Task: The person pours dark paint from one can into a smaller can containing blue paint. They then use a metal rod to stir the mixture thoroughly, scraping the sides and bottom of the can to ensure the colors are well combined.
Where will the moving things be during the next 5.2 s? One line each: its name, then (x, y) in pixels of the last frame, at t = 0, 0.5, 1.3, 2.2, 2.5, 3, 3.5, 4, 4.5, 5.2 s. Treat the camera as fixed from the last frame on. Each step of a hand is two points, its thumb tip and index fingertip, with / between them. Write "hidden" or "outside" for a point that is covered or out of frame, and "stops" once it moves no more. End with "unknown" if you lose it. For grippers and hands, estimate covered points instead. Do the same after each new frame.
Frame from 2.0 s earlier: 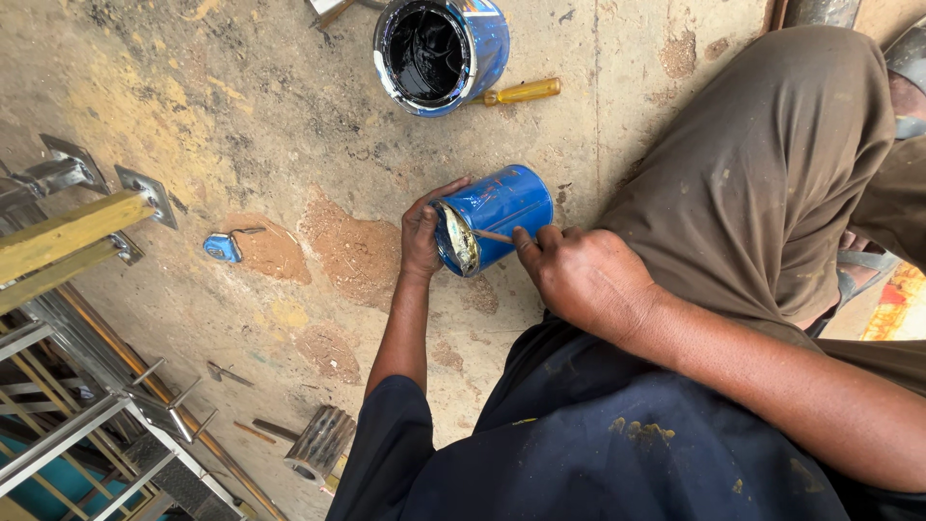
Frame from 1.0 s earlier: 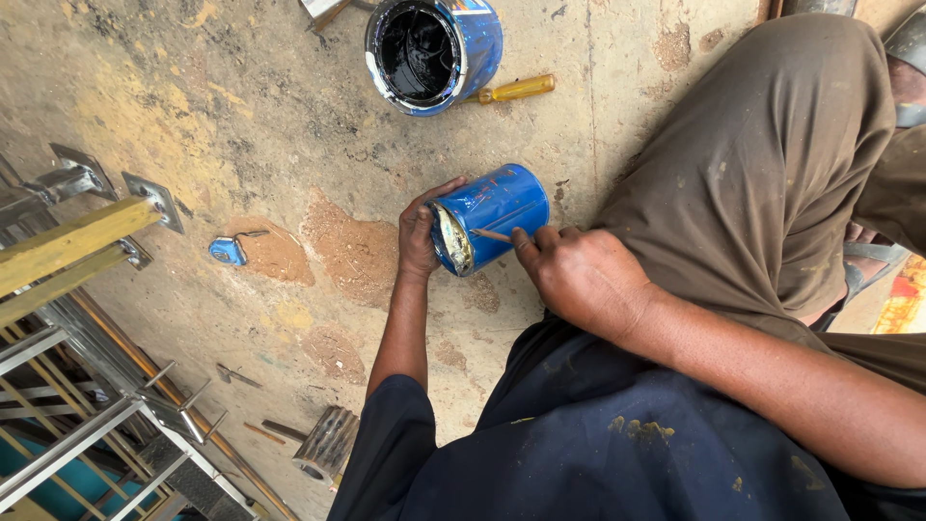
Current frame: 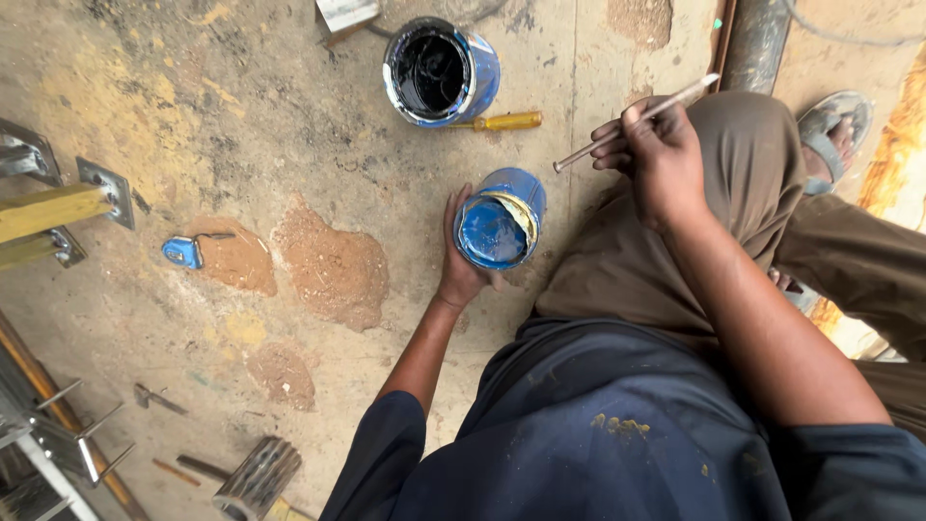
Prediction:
small blue paint can: (501, 220) (504, 222) (503, 210) (497, 213) (496, 208) (491, 181) (499, 188) (473, 179) stops
thin metal rod: (635, 123) (656, 102) (664, 108) (580, 238) (564, 257) (552, 234) (564, 230) (538, 172) (563, 206) (574, 199)
left hand: (509, 270)/(452, 191) (527, 247)/(478, 190) (529, 242)/(484, 187) (453, 218)/(443, 183) (470, 185)/(476, 165) (441, 151)/(452, 138) (456, 172)/(464, 153) (423, 172)/(441, 148) (409, 197)/(446, 149) (408, 197)/(449, 147)
right hand: (632, 125)/(635, 122) (629, 102)/(630, 108) (629, 131)/(613, 127) (594, 255)/(582, 227) (574, 262)/(564, 249) (563, 251)/(556, 235) (562, 247)/(571, 250) (537, 177)/(542, 181) (557, 213)/(553, 215) (566, 205)/(559, 202)

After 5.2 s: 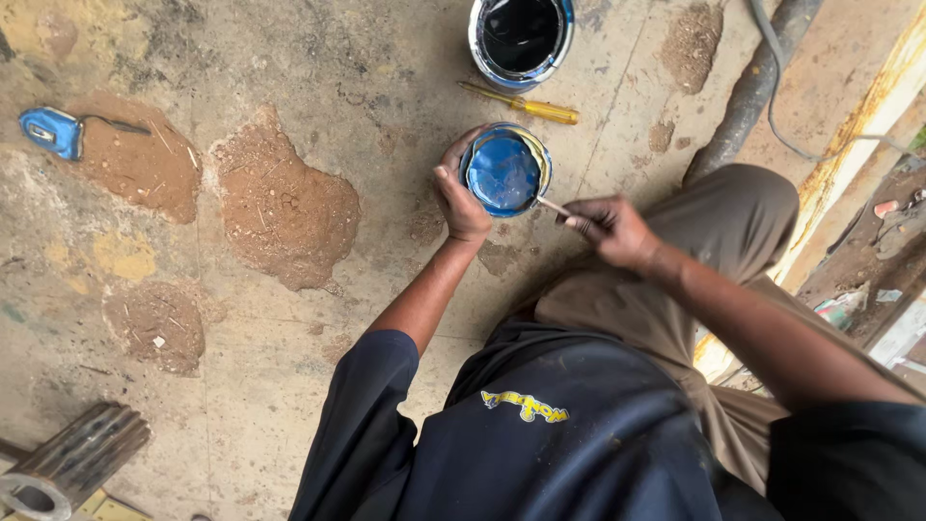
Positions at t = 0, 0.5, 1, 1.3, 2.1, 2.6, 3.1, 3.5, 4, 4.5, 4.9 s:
small blue paint can: (505, 171) (514, 166) (513, 174) (514, 169) (525, 187) (520, 177) (543, 191) (541, 191) (549, 210) (543, 220) (566, 205)
thin metal rod: (577, 219) (593, 212) (576, 217) (588, 211) (600, 208) (593, 220) (621, 183) (566, 166) (602, 216) (593, 196) (629, 189)
left hand: (439, 165)/(484, 129) (459, 156)/(484, 132) (469, 160)/(482, 129) (468, 167)/(485, 139) (504, 145)/(518, 128) (486, 160)/(513, 129) (502, 202)/(505, 157) (555, 236)/(507, 149) (575, 248)/(534, 194) (586, 250)/(528, 193) (609, 233)/(546, 175)
right hand: (570, 221)/(562, 217) (585, 221)/(582, 213) (557, 203)/(560, 194) (581, 223)/(591, 218) (598, 211)/(607, 215) (583, 222)/(574, 214) (617, 190)/(618, 175) (556, 179)/(555, 156) (590, 214)/(574, 205) (555, 239)/(597, 159) (590, 202)/(621, 169)

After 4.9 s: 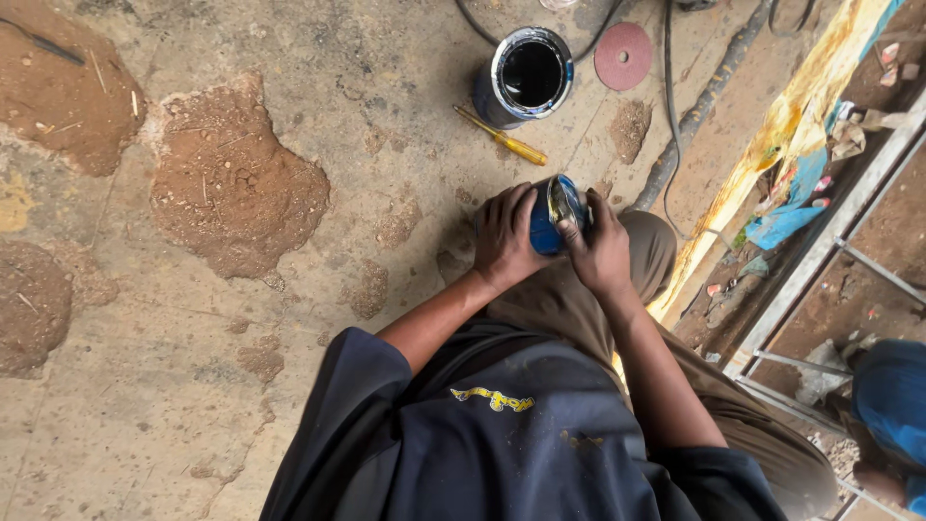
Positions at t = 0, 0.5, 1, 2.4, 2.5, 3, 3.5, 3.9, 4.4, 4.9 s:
small blue paint can: (538, 219) (538, 215) (535, 212) (522, 253) (506, 257) (527, 248) (517, 240) (541, 240) stops
thin metal rod: (590, 214) (589, 204) (588, 201) (586, 201) (585, 205) (583, 228) (584, 204) (592, 193) (600, 191) (669, 118)
left hand: (567, 249)/(534, 186) (567, 246)/(531, 185) (566, 241)/(529, 178) (534, 271)/(506, 203) (536, 272)/(507, 205) (546, 267)/(528, 197) (532, 269)/(520, 205) (542, 263)/(515, 203) (421, 147)/(384, 109) (431, 125)/(385, 104)
right hand: (561, 219)/(582, 198) (574, 215)/(585, 192) (572, 206)/(584, 190) (571, 188)/(580, 190) (542, 217)/(558, 216) (523, 224)/(543, 226) (535, 239)/(542, 230) (599, 209)/(612, 192) (617, 210)/(627, 194) (703, 137)/(704, 128)

